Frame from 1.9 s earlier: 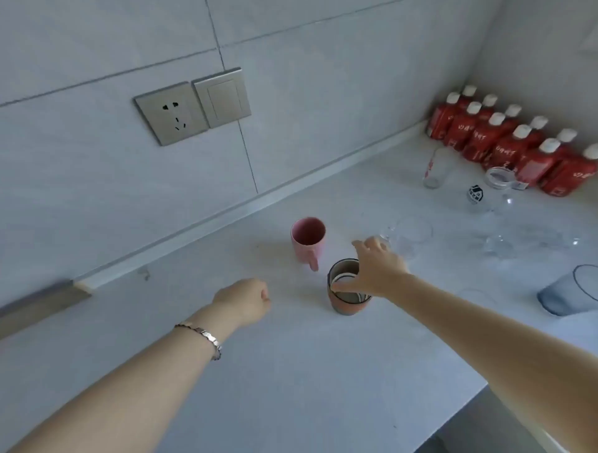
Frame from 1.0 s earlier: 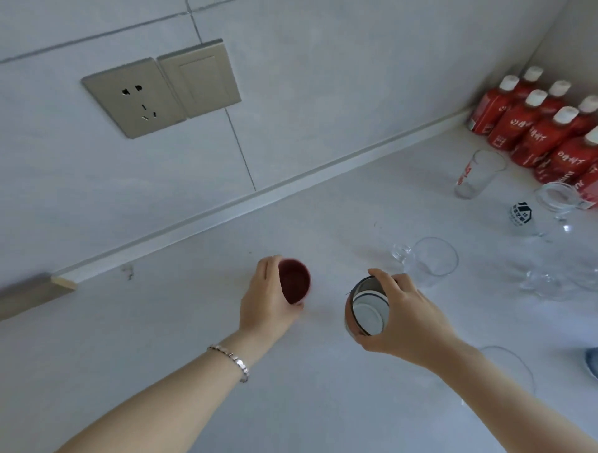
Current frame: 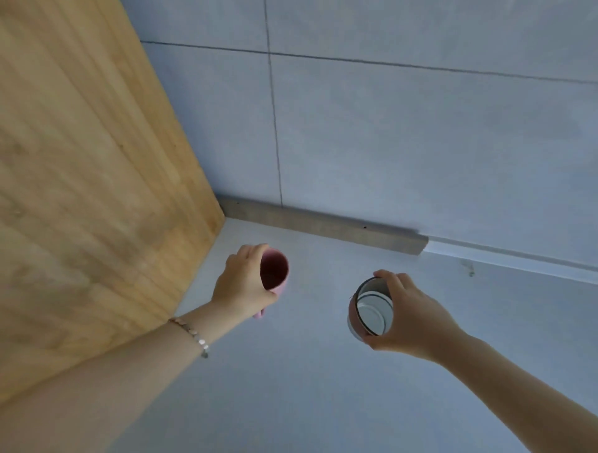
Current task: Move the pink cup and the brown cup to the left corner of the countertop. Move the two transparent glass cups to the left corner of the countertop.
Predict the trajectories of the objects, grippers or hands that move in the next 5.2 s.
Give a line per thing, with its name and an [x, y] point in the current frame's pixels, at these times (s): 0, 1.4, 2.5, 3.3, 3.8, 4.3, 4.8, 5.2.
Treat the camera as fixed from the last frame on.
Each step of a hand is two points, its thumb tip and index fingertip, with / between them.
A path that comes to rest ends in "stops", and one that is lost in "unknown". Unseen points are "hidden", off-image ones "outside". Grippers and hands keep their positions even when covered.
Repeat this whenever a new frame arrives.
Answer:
pink mug: [273, 274] [222, 221] stops
brown cup with orange band: [372, 309] [255, 223] stops
clear glass mug: outside outside outside outside outside outside [360, 409] [311, 269]
clear glass mug: outside outside outside outside outside outside outside [384, 317]
left hand: [271, 297]/[271, 252] [280, 267]/[279, 273] outside outside outside outside [387, 413]/[331, 381] [328, 277]/[301, 250]
right hand: [356, 337]/[368, 269] [340, 314]/[346, 297] outside outside outside outside outside/[468, 372] [365, 336]/[372, 280]

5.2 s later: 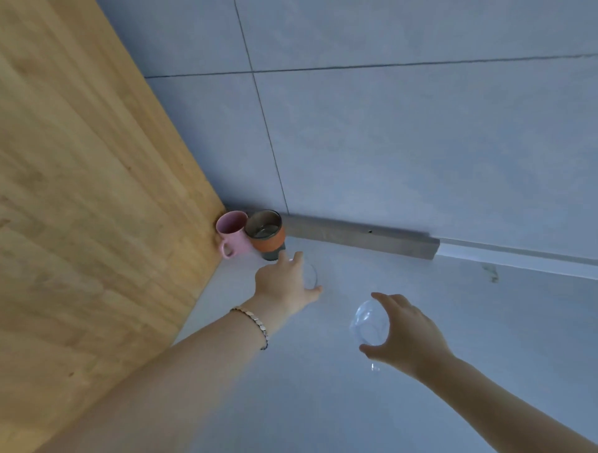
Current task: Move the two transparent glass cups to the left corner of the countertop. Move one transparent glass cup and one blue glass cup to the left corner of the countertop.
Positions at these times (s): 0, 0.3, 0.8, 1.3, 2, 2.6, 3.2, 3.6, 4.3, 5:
clear glass mug: [304, 276] [310, 246] [307, 234] [303, 237] stops
clear glass mug: [371, 324] [350, 292] [336, 259] [331, 242] stops
left hand: [322, 283]/[297, 257] [323, 250]/[307, 234] [310, 237]/[316, 218] [298, 248]/[302, 217] [379, 303]/[371, 308] outside unknown
right hand: [357, 344]/[368, 286] [334, 302]/[354, 259] [321, 266]/[344, 234] [318, 251]/[345, 220] [456, 371]/[474, 371] unknown

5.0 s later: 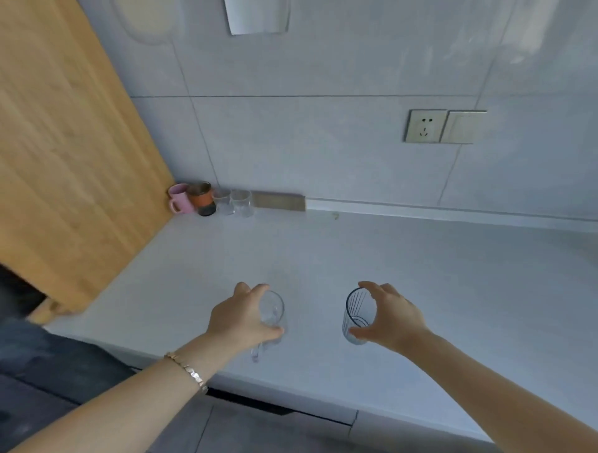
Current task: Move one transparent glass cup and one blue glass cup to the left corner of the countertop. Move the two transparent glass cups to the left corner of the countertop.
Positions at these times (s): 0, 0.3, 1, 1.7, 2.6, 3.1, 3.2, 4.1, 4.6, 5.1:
clear glass mug: [270, 313] [216, 279] [197, 220] [176, 218] [164, 221] stops
blue ribbed glass tumbler: [359, 315] [283, 286] [263, 205] stops
left hand: [285, 326]/[272, 284] [214, 286]/[210, 254] [198, 212]/[193, 196] [171, 215]/[170, 198] [184, 225]/[189, 211] [369, 286]/[365, 288] [418, 310]/[413, 307] outside outside outside
right hand: [349, 327]/[357, 278] [264, 291]/[283, 256] [250, 205]/[269, 193] [237, 224]/[246, 225] [244, 242]/[254, 242] [431, 350]/[448, 352] [518, 405]/[535, 414] outside outside outside

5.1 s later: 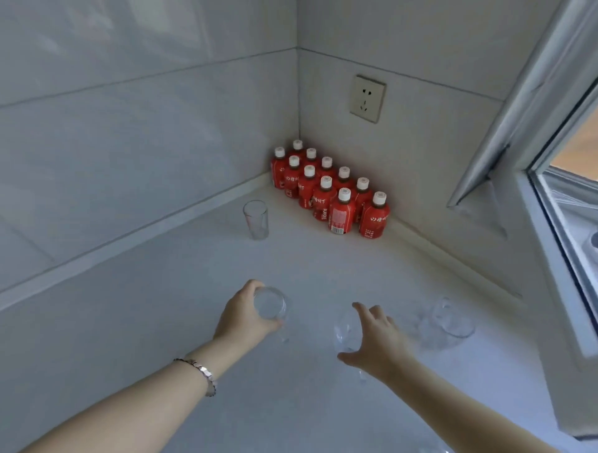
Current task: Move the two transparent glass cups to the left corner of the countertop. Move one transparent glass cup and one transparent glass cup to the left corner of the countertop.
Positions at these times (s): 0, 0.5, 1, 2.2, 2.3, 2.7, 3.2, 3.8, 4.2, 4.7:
glass jar mug with black logo: [270, 306] outside hidden outside outside outside hidden hidden hidden hidden
clear glass mug: [350, 331] outside outside outside outside outside outside stops
left hand: [283, 320]/[269, 293] outside unknown
right hand: [334, 352]/[350, 298] outside outside outside outside outside outside outside outside [330, 316]/[333, 309]

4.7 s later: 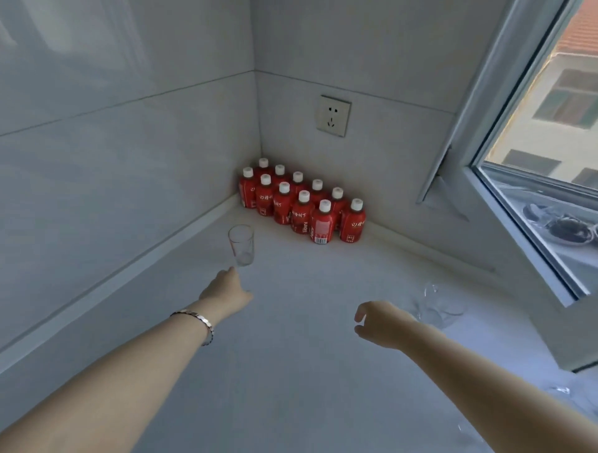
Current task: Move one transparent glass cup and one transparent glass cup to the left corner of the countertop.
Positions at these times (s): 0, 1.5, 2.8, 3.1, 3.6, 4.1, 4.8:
tall glass with red print: [242, 245] [281, 397] hidden hidden hidden hidden hidden
wide clear glass mug: [439, 306] [371, 364] hidden hidden hidden hidden hidden
left hand: [250, 291]/[236, 276] [312, 415]/[274, 372] unknown
right hand: [358, 323]/[354, 316] [374, 398]/[356, 339] unknown

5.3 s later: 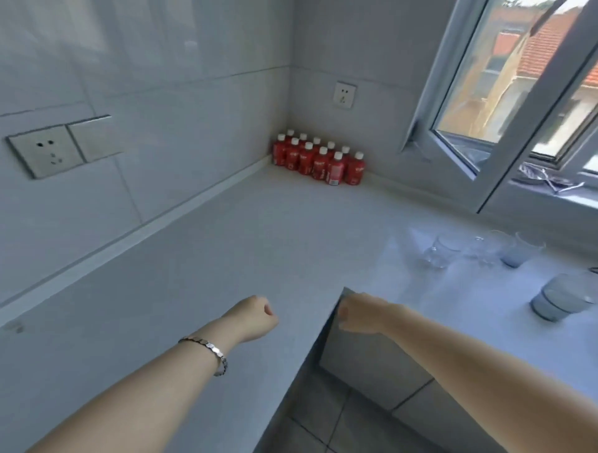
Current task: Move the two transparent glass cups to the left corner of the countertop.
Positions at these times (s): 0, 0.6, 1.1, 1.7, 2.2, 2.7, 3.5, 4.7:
clear glass mug: [443, 251] [443, 251] [451, 252] [432, 242] [380, 255] outside hidden hidden
clear glass mug: [488, 248] [488, 248] [488, 248] [489, 247] [425, 252] [239, 389] outside outside
left hand: [272, 318]/[270, 321] [430, 250]/[421, 234] [453, 251]/[460, 237] [452, 243]/[440, 226] [407, 253]/[379, 232] outside unknown
right hand: [341, 317]/[346, 318] [484, 270]/[481, 270] [513, 256]/[516, 256] [487, 248]/[493, 231] [440, 257]/[412, 235] [262, 391]/[199, 384] outside unknown

